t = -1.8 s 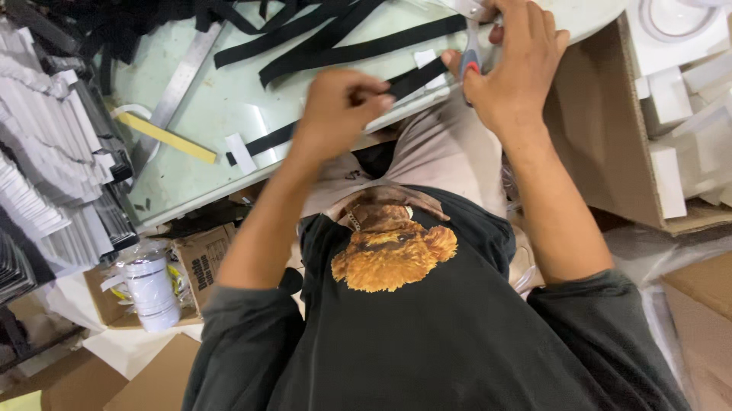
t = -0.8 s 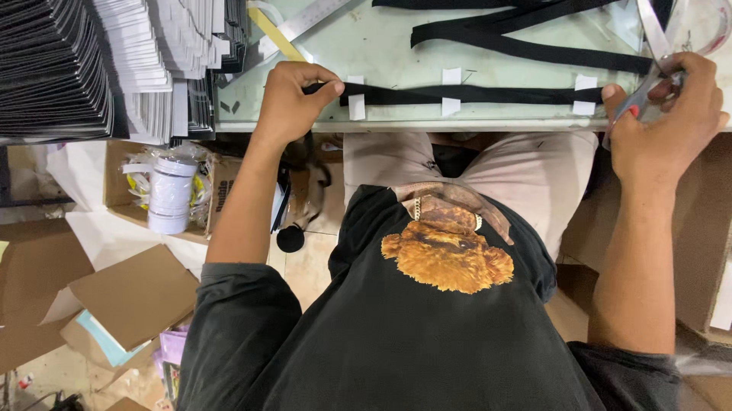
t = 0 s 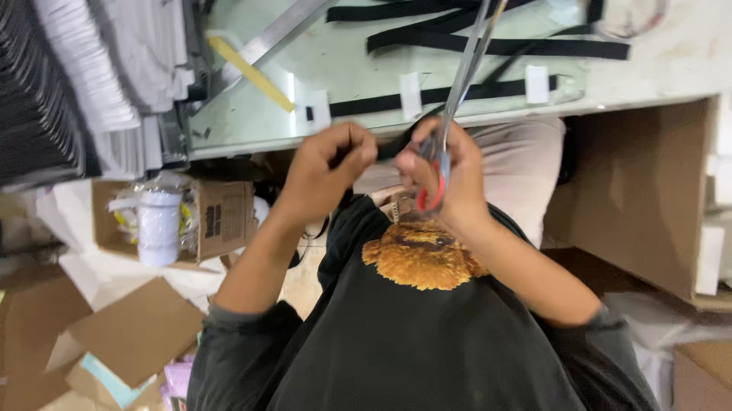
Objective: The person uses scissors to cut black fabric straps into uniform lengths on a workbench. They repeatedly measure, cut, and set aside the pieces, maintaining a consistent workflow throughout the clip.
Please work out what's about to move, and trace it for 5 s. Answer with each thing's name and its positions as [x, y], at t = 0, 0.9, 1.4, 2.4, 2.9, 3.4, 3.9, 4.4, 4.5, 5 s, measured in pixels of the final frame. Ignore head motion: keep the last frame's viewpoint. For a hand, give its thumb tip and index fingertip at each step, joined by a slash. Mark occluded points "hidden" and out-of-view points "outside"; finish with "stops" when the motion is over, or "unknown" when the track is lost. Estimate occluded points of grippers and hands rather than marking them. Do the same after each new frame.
scissors with red and grey handles: [452, 108] [594, 55] [597, 44] [404, 90] [397, 34] [475, 16] [620, 18] [616, 41] [612, 40] [582, 56]
long black fabric strap: [395, 146] [426, 106] [424, 97] [365, 21] outside [434, 43] [493, 75] [541, 84] [540, 84] [452, 104]
left hand: [371, 148]/[376, 150] [297, 125]/[298, 131] [290, 109]/[298, 117] [371, 12]/[373, 38] outside [428, 43]/[434, 43] [492, 76]/[494, 79] [536, 80]/[534, 88] [534, 80]/[532, 86] [378, 113]/[376, 118]
right hand: [400, 160]/[415, 144] [543, 78]/[589, 67] [542, 77]/[595, 59] [382, 129]/[383, 103] [377, 77]/[390, 77] [424, 50]/[444, 14] [565, 22]/outside [567, 73]/[623, 35] [560, 73]/[620, 34] [559, 81]/[596, 33]

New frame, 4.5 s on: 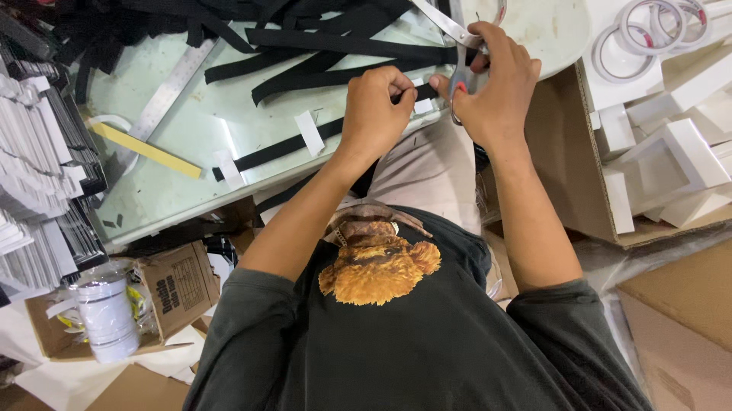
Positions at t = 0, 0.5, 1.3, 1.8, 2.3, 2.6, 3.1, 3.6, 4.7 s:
scissors with red and grey handles: [464, 42] [446, 61] [446, 49] [482, 102] [283, 159] [265, 143] [345, 116] [526, 92] [456, 56]
long black fabric strap: [420, 92] [346, 131] [329, 127] [202, 112] [230, 105] [221, 107] [317, 178] [413, 113] [342, 133]
left hand: [413, 90]/[414, 96] [278, 158]/[278, 163] [208, 169]/[210, 171] [171, 125]/[179, 140] [221, 107]/[226, 123] [212, 99]/[218, 112] [317, 181]/[314, 155] [410, 109]/[411, 117] [255, 182]/[260, 181]
right hand: [434, 79]/[468, 37] [437, 85]/[449, 39] [446, 88]/[448, 50] [452, 101]/[470, 75] [274, 204]/[272, 173] [253, 179]/[268, 175] [315, 181]/[324, 139] [487, 88]/[534, 57] [433, 81]/[461, 48]

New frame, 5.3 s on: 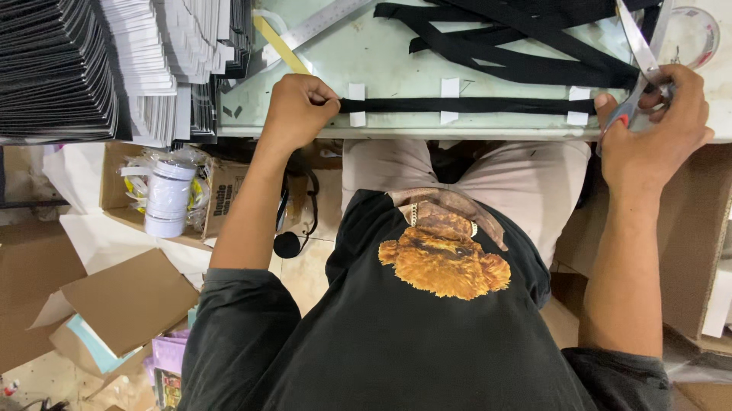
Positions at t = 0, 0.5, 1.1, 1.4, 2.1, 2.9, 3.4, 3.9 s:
scissors with red and grey handles: [647, 74] [539, 182] [469, 74] [460, 58] outside [606, 127] [656, 110] outside
long black fabric strap: [467, 105] [386, 10] [451, 21] [396, 65] [337, 93] [520, 155] [562, 128] [572, 134]
bunch of cut black straps: [509, 40] [509, 40] [509, 40] [509, 40] outside [555, 51] stops
left hand: [336, 102]/[340, 106] [380, 3]/[372, 30] [458, 13]/[454, 32] [435, 5]/[432, 21] [346, 51]/[352, 52] [498, 162]/[501, 156] [538, 137]/[529, 148] [433, 173]/[432, 175]
right hand: [601, 101]/[654, 77] [498, 186]/[526, 147] [439, 112]/[446, 96] [430, 99]/[445, 100] outside [543, 152]/[578, 123] [612, 115]/[642, 96] [708, 100]/outside

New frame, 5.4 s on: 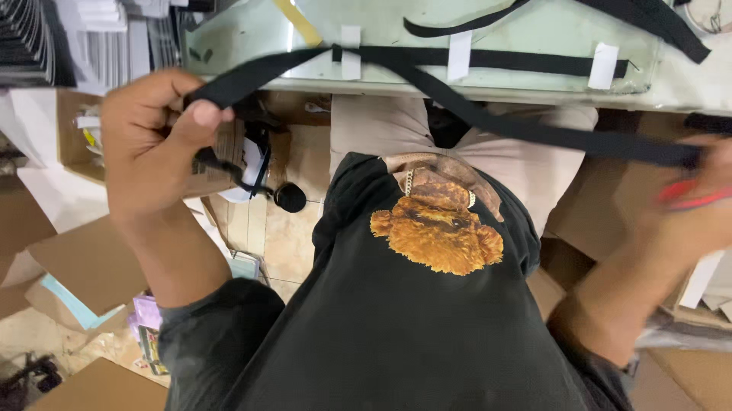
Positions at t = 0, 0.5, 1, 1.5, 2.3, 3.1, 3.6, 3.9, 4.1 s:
scissors with red and grey handles: [703, 188] [543, 158] [649, 135] outside outside [633, 133] outside outside [711, 41]
long black fabric strap: [429, 86] [434, 190] [420, 222] [510, 135] [532, 170] [483, 173] [619, 65] [618, 54] [628, 51]
left hand: [226, 105]/[238, 112] [431, 210]/[452, 180] [96, 237]/[83, 236] [141, 209]/[128, 147] [331, 224]/[316, 242] [410, 147]/[425, 117] [619, 56]/[591, 74] [613, 43]/[586, 52] [616, 46]/[590, 56]
right hand: [682, 182]/[698, 149] [487, 155]/[525, 140] [667, 143]/[682, 106] [664, 106]/outside outside [527, 157]/[575, 141] [695, 90]/outside [704, 58]/outside [663, 44]/outside

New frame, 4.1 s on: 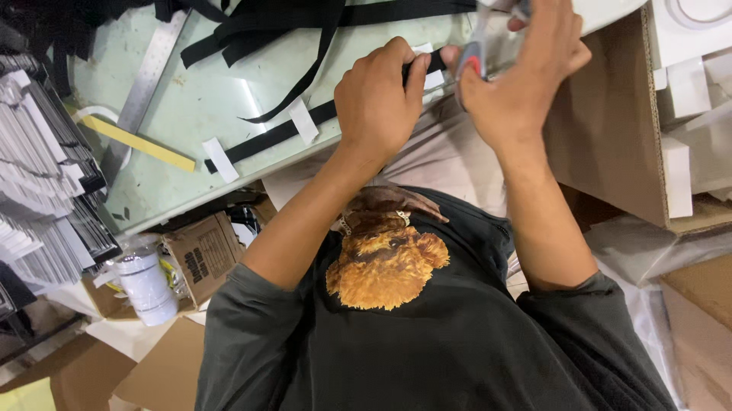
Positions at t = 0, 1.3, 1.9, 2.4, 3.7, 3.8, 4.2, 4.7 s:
scissors with red and grey handles: [483, 29] [470, 6] [287, 142] [240, 94] [292, 23] outside outside outside
long black fabric strap: [428, 63] [312, 114] [135, 85] [124, 43] [133, 75] [154, 94] [312, 103] [431, 61]
bunch of cut black straps: [286, 23] [286, 23] [286, 23] [286, 23] [286, 23] [239, 6] outside outside
left hand: [421, 59]/[407, 75] [196, 171]/[202, 173] [112, 81]/[154, 101] [122, 32]/[137, 63] [146, 54]/[159, 76] [175, 72]/[178, 84] [336, 99]/[331, 83] [423, 52]/[421, 30]
right hand: [449, 47]/outside [450, 45]/[469, 8] [290, 201]/[295, 155] [232, 149]/[244, 95] [317, 75]/[296, 10] [324, 27]/outside outside [453, 42]/outside

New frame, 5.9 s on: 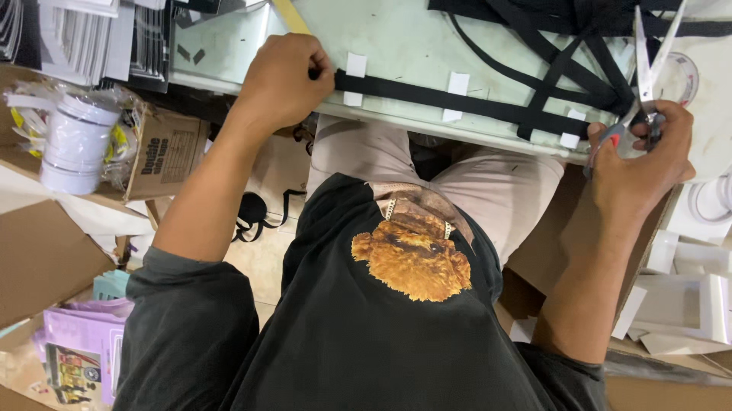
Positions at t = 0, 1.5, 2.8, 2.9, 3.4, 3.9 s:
scissors with red and grey handles: [643, 97] [461, 85] [562, 27] [605, 19] [593, 124] [681, 137]
long black fabric strap: [460, 104] [436, 13] [417, 66] [444, 87] [525, 150] [578, 131]
bunch of cut black straps: [555, 29] [555, 29] [526, 21] [540, 11] [577, 60] [577, 60]
left hand: [326, 73]/[327, 83] [444, 0]/[432, 25] [417, 62]/[428, 64] [440, 83]/[446, 77] [521, 149]/[524, 135] [574, 124]/[556, 135]
right hand: [596, 137]/[647, 108] [433, 111]/[441, 95] [563, 55]/[582, 22] [596, 30]/outside [533, 144]/[574, 119] [638, 133]/[693, 122]

